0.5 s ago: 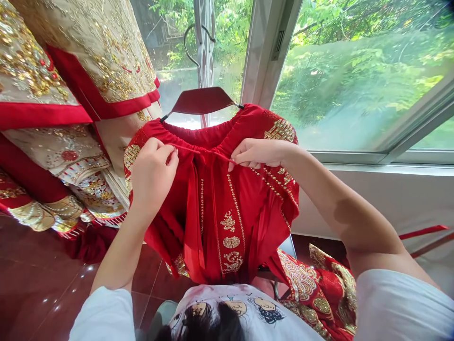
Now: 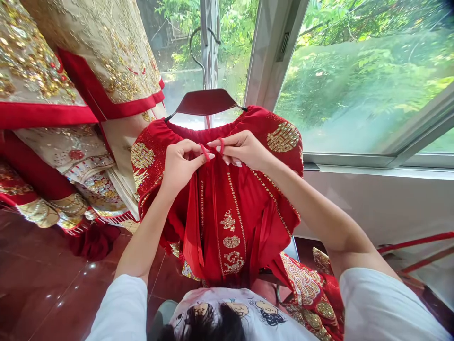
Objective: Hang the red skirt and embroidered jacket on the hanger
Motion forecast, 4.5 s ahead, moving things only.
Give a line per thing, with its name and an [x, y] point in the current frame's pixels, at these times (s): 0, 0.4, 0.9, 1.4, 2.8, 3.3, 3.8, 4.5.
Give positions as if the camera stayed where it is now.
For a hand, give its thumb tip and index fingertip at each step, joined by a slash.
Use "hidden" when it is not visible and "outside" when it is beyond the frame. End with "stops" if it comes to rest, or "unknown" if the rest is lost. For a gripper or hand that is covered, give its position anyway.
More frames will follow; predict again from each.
left hand: [218, 155]/[207, 156] [211, 154]/[211, 160] [208, 161]/[210, 163] [197, 148]/[192, 149] [189, 158]/[184, 160] [203, 179]/[200, 169] [201, 180]/[202, 172] [206, 178]/[208, 177]
right hand: [216, 148]/[206, 152] [215, 153]/[203, 152] [216, 156]/[215, 162] [234, 143]/[229, 147] [228, 143]/[242, 157] [205, 175]/[204, 178] [206, 172]/[205, 177] [206, 162]/[206, 169]

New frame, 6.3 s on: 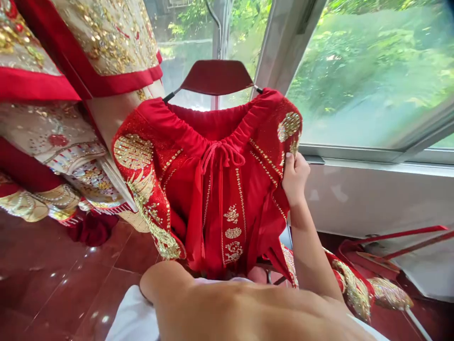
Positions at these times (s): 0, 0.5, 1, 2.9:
red skirt with gold embroidery: [216, 189] [189, 175] [189, 175] [213, 183]
red jacket with gold phoenix embroidery: [351, 286] [351, 286] [320, 269] [379, 246]
right hand: [291, 153]/[282, 159] [324, 174]/[314, 168] [366, 276]/[364, 275] [366, 143]/[378, 71]

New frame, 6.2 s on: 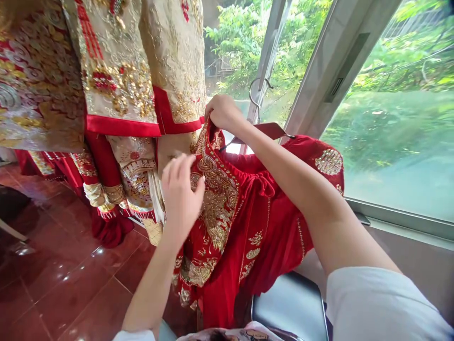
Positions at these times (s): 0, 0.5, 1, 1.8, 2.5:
red jacket with gold phoenix embroidery: [209, 208] [208, 217] [211, 214] [210, 215] [215, 221]
dark red hanger with metal hook: [266, 132] [266, 132] [261, 130] [260, 130] [284, 137]
left hand: [204, 180]/[202, 166] [228, 160]/[214, 137] [229, 151]/[229, 153] [243, 147]/[238, 150] [277, 134]/[286, 132]
right hand: [211, 114]/[207, 120] [230, 126]/[225, 133] [262, 149]/[254, 155] [248, 153]/[255, 160] unknown

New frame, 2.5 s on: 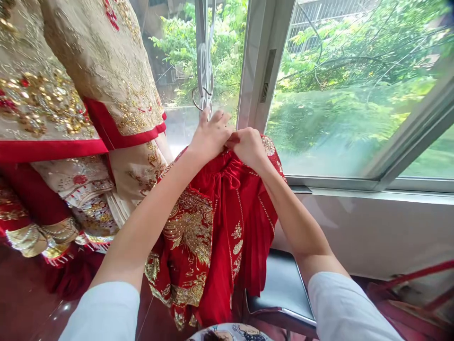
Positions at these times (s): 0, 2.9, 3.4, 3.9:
red jacket with gold phoenix embroidery: [186, 232] [183, 230] [182, 228] [181, 224]
dark red hanger with metal hook: [228, 140] [197, 135] stops
left hand: [223, 138]/[231, 135] [228, 126]/[230, 123] [238, 114]/[237, 123] [238, 116]/[236, 120]

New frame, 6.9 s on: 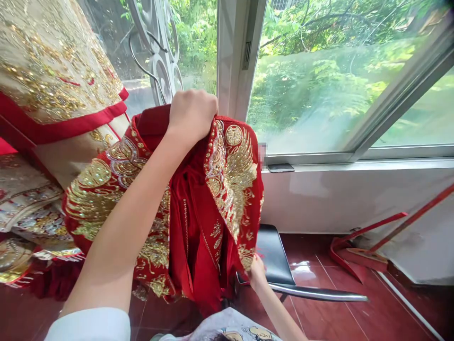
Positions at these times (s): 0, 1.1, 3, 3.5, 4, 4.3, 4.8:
red jacket with gold phoenix embroidery: [213, 194] [201, 193] [193, 199] [189, 195] [186, 198] stops
left hand: [207, 114]/[212, 116] [206, 110]/[209, 114] [208, 105]/[211, 107] [197, 113]/[216, 126] [217, 107]/[219, 114] [220, 128]/[213, 116] [219, 129]/[218, 120]
right hand: [243, 245]/[243, 245] [211, 181]/[198, 171] [211, 217]/[212, 223] [242, 208]/[235, 212] [223, 231]/[218, 237] [244, 222]/[242, 221] [243, 232]/[237, 237]

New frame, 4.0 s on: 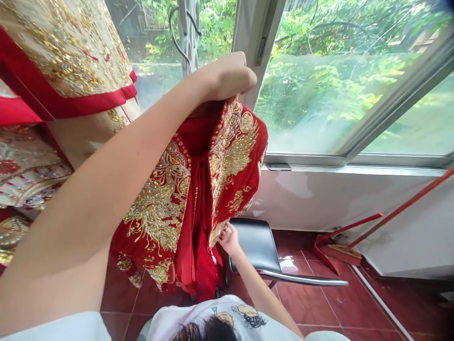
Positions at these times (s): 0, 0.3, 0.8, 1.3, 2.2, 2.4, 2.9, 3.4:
left hand: [245, 93]/[242, 102] [241, 116]/[233, 104] [240, 117]/[238, 109] [207, 92]/[205, 87] [157, 129]/[146, 131] [162, 111]/[159, 125] [147, 113]/[148, 125] [142, 146]/[117, 134]
right hand: [225, 221]/[220, 226] [245, 213]/[243, 212] [244, 221]/[238, 226] [264, 214]/[262, 213] [245, 106]/[242, 124] [223, 109]/[235, 121] [236, 108]/[242, 114] [245, 131]/[256, 118]

